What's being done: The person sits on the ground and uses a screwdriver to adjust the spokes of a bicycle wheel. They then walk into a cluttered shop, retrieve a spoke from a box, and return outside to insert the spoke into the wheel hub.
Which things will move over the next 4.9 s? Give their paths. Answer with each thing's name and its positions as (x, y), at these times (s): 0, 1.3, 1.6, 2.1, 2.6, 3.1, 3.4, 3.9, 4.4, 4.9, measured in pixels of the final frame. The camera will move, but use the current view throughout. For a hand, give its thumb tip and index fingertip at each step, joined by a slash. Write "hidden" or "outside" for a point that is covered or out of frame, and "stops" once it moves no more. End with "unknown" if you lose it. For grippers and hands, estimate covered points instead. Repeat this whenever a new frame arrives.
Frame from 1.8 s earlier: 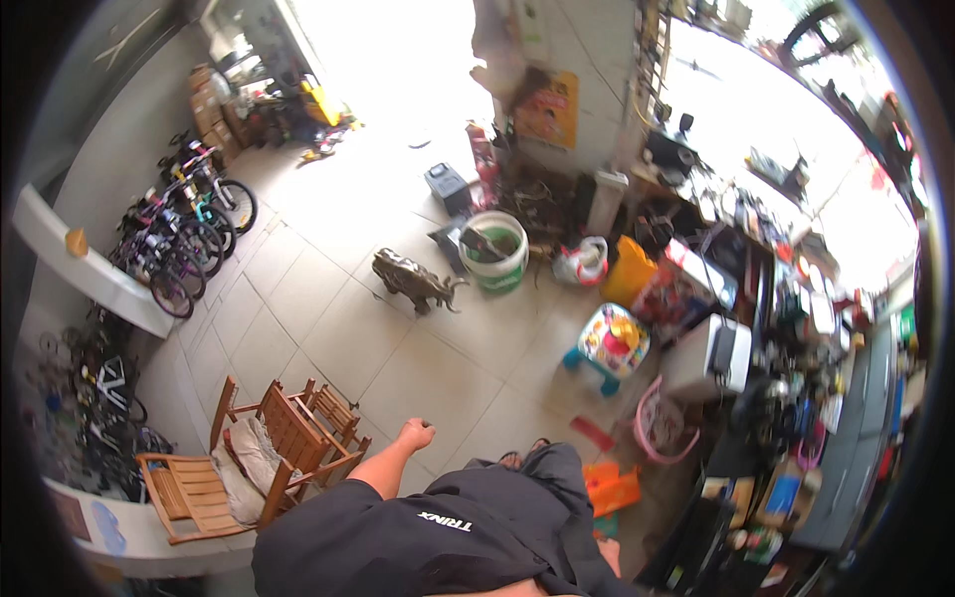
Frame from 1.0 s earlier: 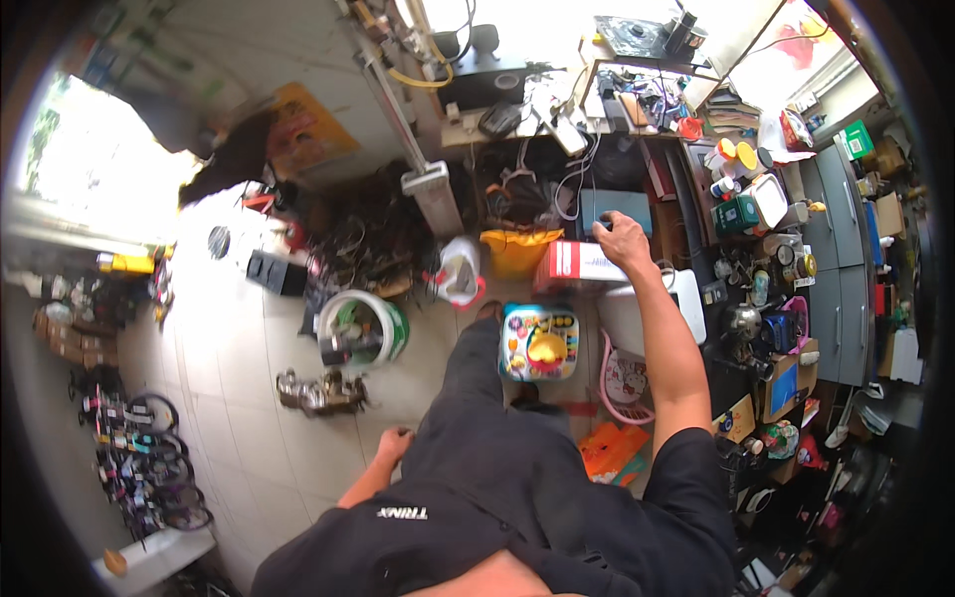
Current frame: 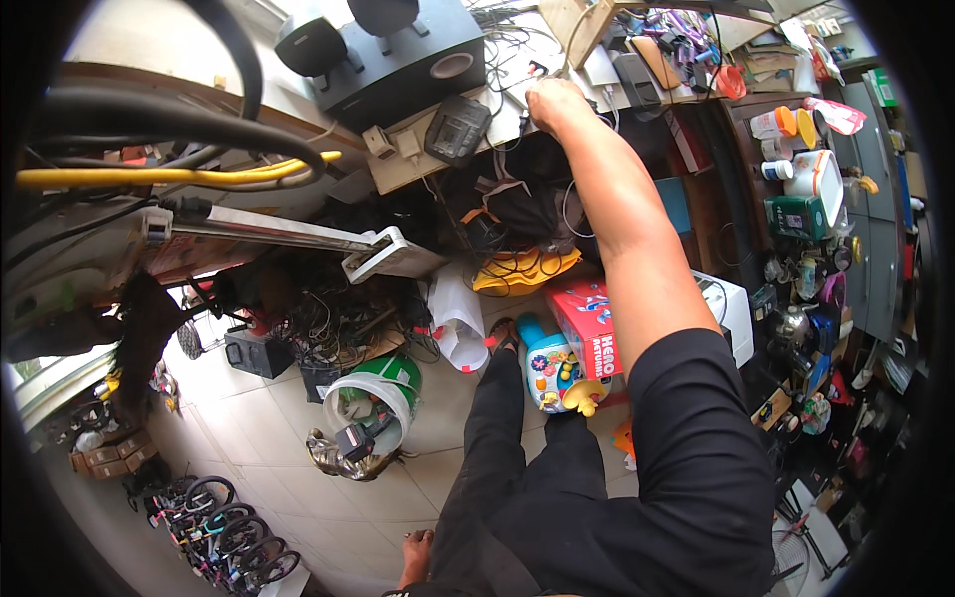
left hand: (429, 532)/(430, 532) (460, 498)/(452, 490) (484, 457)/(477, 448) (511, 490)/(502, 488) (715, 501)/(711, 486) (768, 440)/(771, 421) (757, 423)/(755, 413) (753, 422)/(749, 415) stops
right hand: (545, 106)/(541, 105) (639, 445)/(638, 443) (581, 542)/(577, 544) (574, 554)/(571, 553) (619, 558)/(618, 555) (631, 572)/(629, 575) (656, 577)/(653, 581) (687, 566)/(683, 564) (694, 561)/(691, 560) (750, 497)/(759, 485)

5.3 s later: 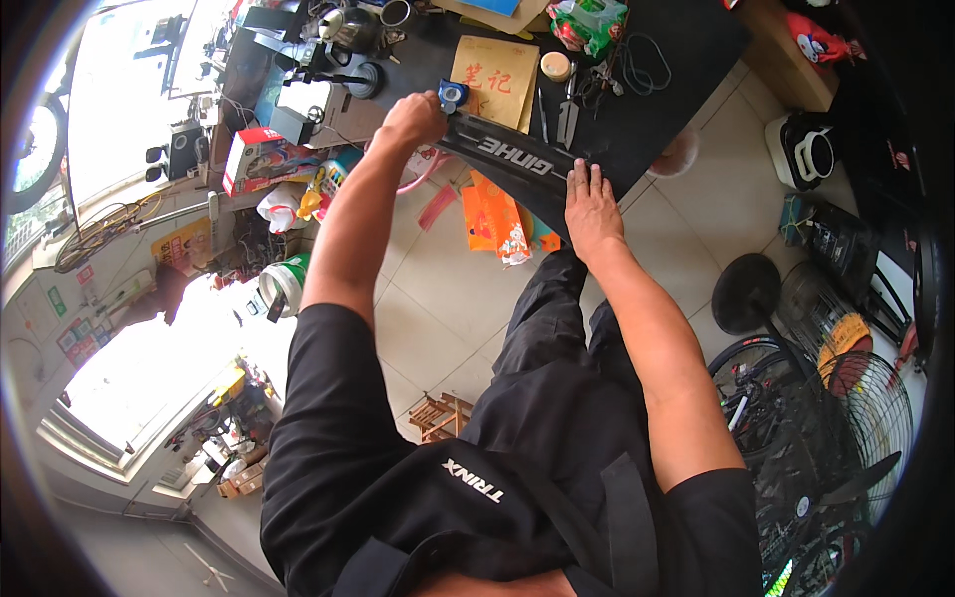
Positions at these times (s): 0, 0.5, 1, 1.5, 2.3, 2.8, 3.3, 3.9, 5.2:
left hand: (441, 113)/(428, 107) (459, 108)/(417, 109) (436, 99)/(428, 114) (455, 170)/(464, 172) (631, 216)/(623, 221) (716, 106)/(704, 113) (689, 41)/(683, 50) outside unknown
right hand: (586, 210)/(577, 169) (579, 207)/(574, 169) (590, 207)/(579, 171) (712, 306)/(719, 301) (813, 201)/(814, 200) (853, 143)/(852, 146) (848, 68)/(844, 68) unknown

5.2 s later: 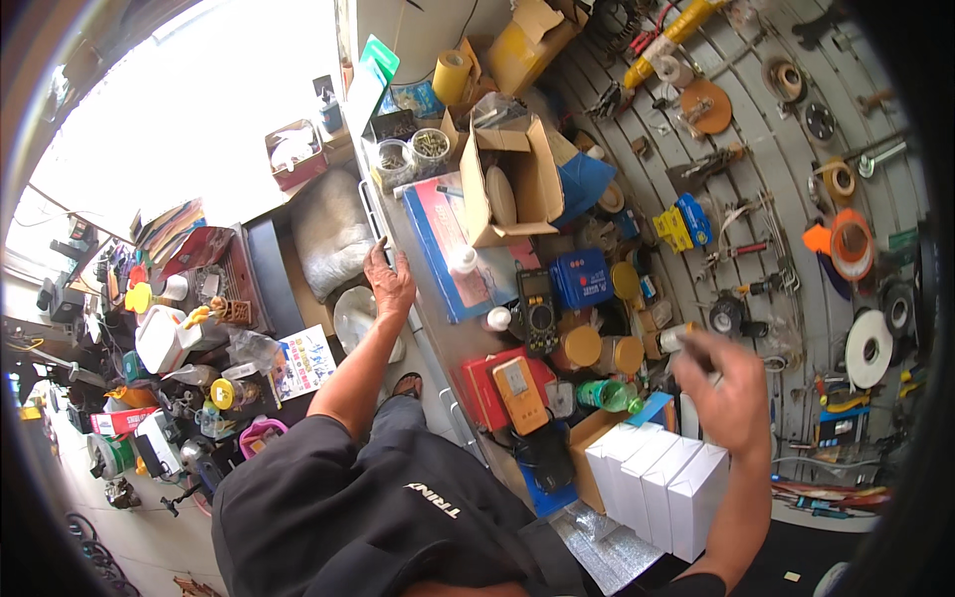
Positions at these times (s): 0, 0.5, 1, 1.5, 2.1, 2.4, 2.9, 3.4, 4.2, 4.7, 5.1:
pair of thin black bicycle spokes: hidden hidden hidden hidden hidden hidden (509, 111) (522, 113) (571, 90) (452, 288) (476, 343)
left hand: (399, 255)/(382, 239) (410, 257)/(391, 255) (408, 260)/(390, 258) (411, 260)/(391, 258) (410, 260)/(390, 258) (411, 259)/(391, 256) (411, 258)/(391, 257) (411, 257)/(390, 256) (418, 249)/(399, 251) (374, 246)/(413, 237) (436, 361)/(442, 359)
right hand: (683, 361)/(687, 342) (546, 96)/(552, 98) (525, 103)/(536, 101) (525, 102)/(522, 98) (531, 116)/(539, 112) (527, 109)/(538, 111) (546, 95)/(555, 100) (562, 99)/(566, 108) (655, 74)/(643, 83) (531, 247)/(531, 243) (526, 292)/(528, 299)

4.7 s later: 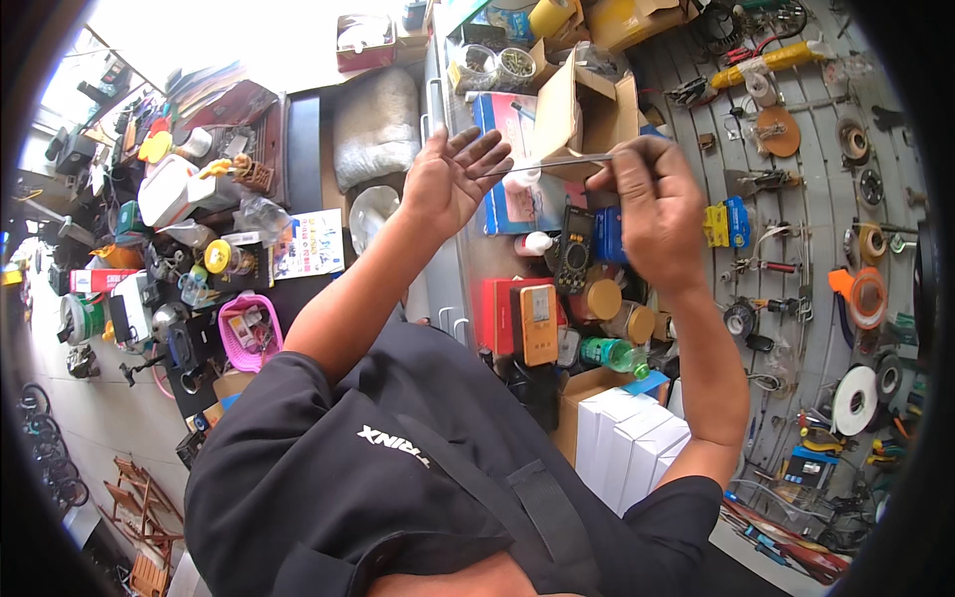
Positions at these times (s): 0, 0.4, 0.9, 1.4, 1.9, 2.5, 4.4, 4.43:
pair of thin black bicycle spokes: (549, 164) (535, 240) (527, 189) (513, 187) stops
clear plastic bag of spokes: (592, 58) (592, 58) (592, 58) (573, 61) (589, 54) (634, 29) (681, 80) (679, 79)
left hand: (440, 126)/(476, 133) (474, 255)/(474, 258) (484, 216)/(483, 187) (474, 232)/(462, 188) (432, 192)/(423, 173) (492, 81)/(491, 73) (545, 82)/(541, 82) (546, 82)/(542, 81)
right hand: (627, 156)/(624, 155) (583, 212)/(581, 221) (632, 120)/(632, 124) (596, 68)/(601, 63) (619, 45)/(624, 50) (678, 28)/(678, 33) (720, 104)/(720, 102) (720, 103)/(720, 102)

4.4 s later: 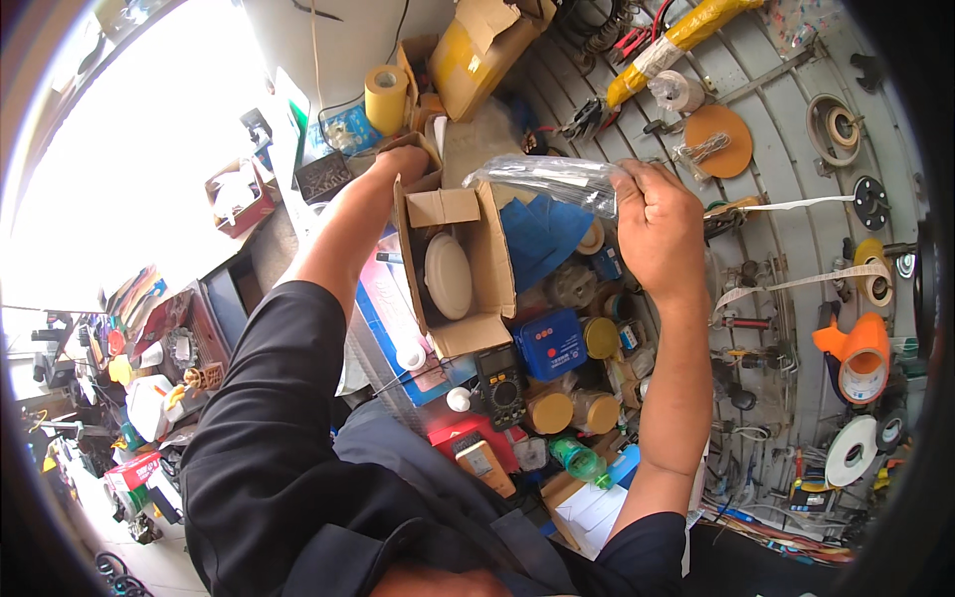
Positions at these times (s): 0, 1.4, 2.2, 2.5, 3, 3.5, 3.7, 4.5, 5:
pair of thin black bicycle spokes: (406, 378) (406, 378) (406, 378) (429, 363) (497, 509) outside outside outside outside
clear plastic bag of spokes: (546, 179) (446, 125) hidden hidden hidden hidden hidden hidden hidden
left hand: (424, 177)/(422, 173) (350, 191)/(363, 190) (343, 360)/(353, 359) (367, 364)/(374, 378) (343, 463)/(339, 473) (492, 588)/(472, 580) outside/(497, 592) outside outside
right hand: (623, 175)/(624, 165) (492, 92)/(498, 93) (505, 159)/(516, 130) (512, 390)/(513, 374) (622, 576)/(636, 567) outside outside outside outside

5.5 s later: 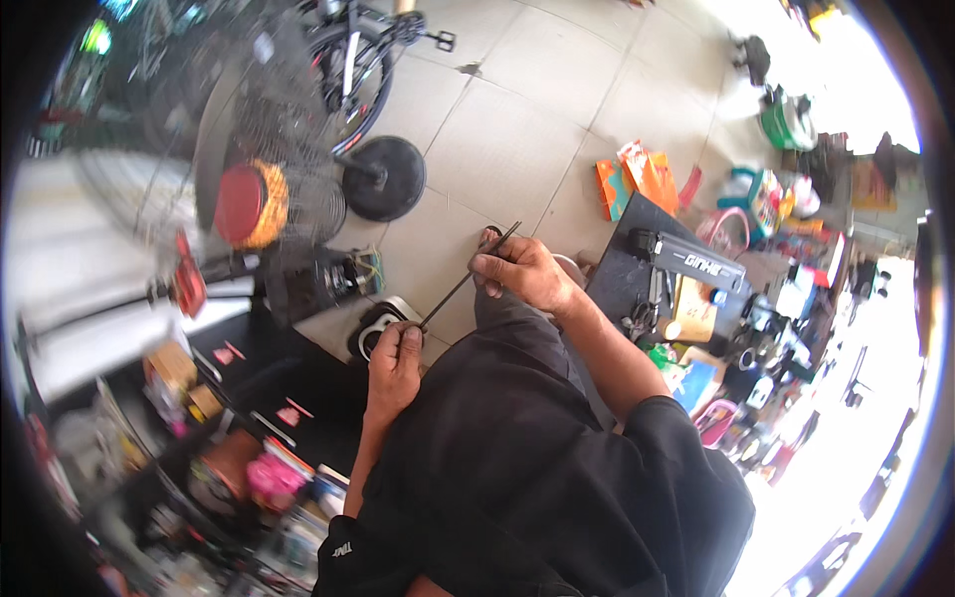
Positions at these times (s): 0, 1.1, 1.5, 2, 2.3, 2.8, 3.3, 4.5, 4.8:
pair of thin black bicycle spokes: (469, 275) (659, 1) outside outside outside hidden hidden hidden hidden
left hand: (413, 332)/(421, 335) outside outside outside outside outside unknown
right hand: (479, 259)/(480, 273) (686, 9)/(678, 21) outside outside outside unknown

